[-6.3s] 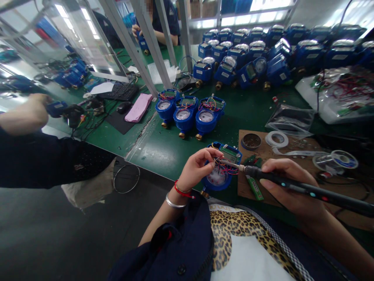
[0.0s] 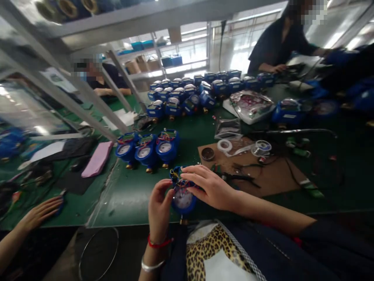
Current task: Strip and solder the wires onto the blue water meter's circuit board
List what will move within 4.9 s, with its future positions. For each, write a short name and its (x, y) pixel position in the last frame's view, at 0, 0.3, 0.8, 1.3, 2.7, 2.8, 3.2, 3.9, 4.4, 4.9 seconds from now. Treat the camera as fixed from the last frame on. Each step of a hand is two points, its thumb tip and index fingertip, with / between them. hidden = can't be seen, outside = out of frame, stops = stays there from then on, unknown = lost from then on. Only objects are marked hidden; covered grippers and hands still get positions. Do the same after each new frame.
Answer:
white tape roll: (225, 145) (225, 145) (225, 139) (202, 155) (181, 173) (180, 174) (160, 159) (128, 187) (55, 231) (42, 229)
left hand: (172, 190)/(170, 184) (162, 196)/(160, 191) (152, 203)/(154, 199) (190, 184)/(184, 172) (177, 182)/(173, 176) (176, 182)/(170, 171) (187, 196)/(182, 179) (108, 213)/(121, 201) (21, 248)/(43, 232) outside/(37, 226)
right hand: (191, 187)/(183, 175) (248, 156)/(242, 152) (230, 145)/(227, 141) (203, 171)/(206, 160) (186, 185)/(179, 176) (185, 184)/(180, 175) (168, 170)/(160, 157) (127, 205)/(130, 196) (149, 225)/(134, 228) (206, 190)/(198, 189)

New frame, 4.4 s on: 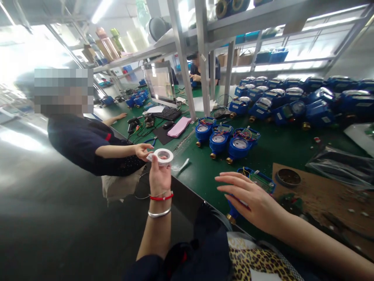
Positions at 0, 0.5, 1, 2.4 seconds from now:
white tape roll: (163, 156) (153, 151) hidden hidden
blue water meter with exposed wires: (248, 191) (248, 191) (251, 193) (167, 143)
left hand: (154, 155)/(160, 153) (138, 150)/(152, 148) (239, 191)/(234, 182) (161, 139)/(165, 140)
right hand: (229, 198)/(218, 190) (292, 212)/(282, 203) (291, 217)/(281, 208) (266, 217)/(259, 206)

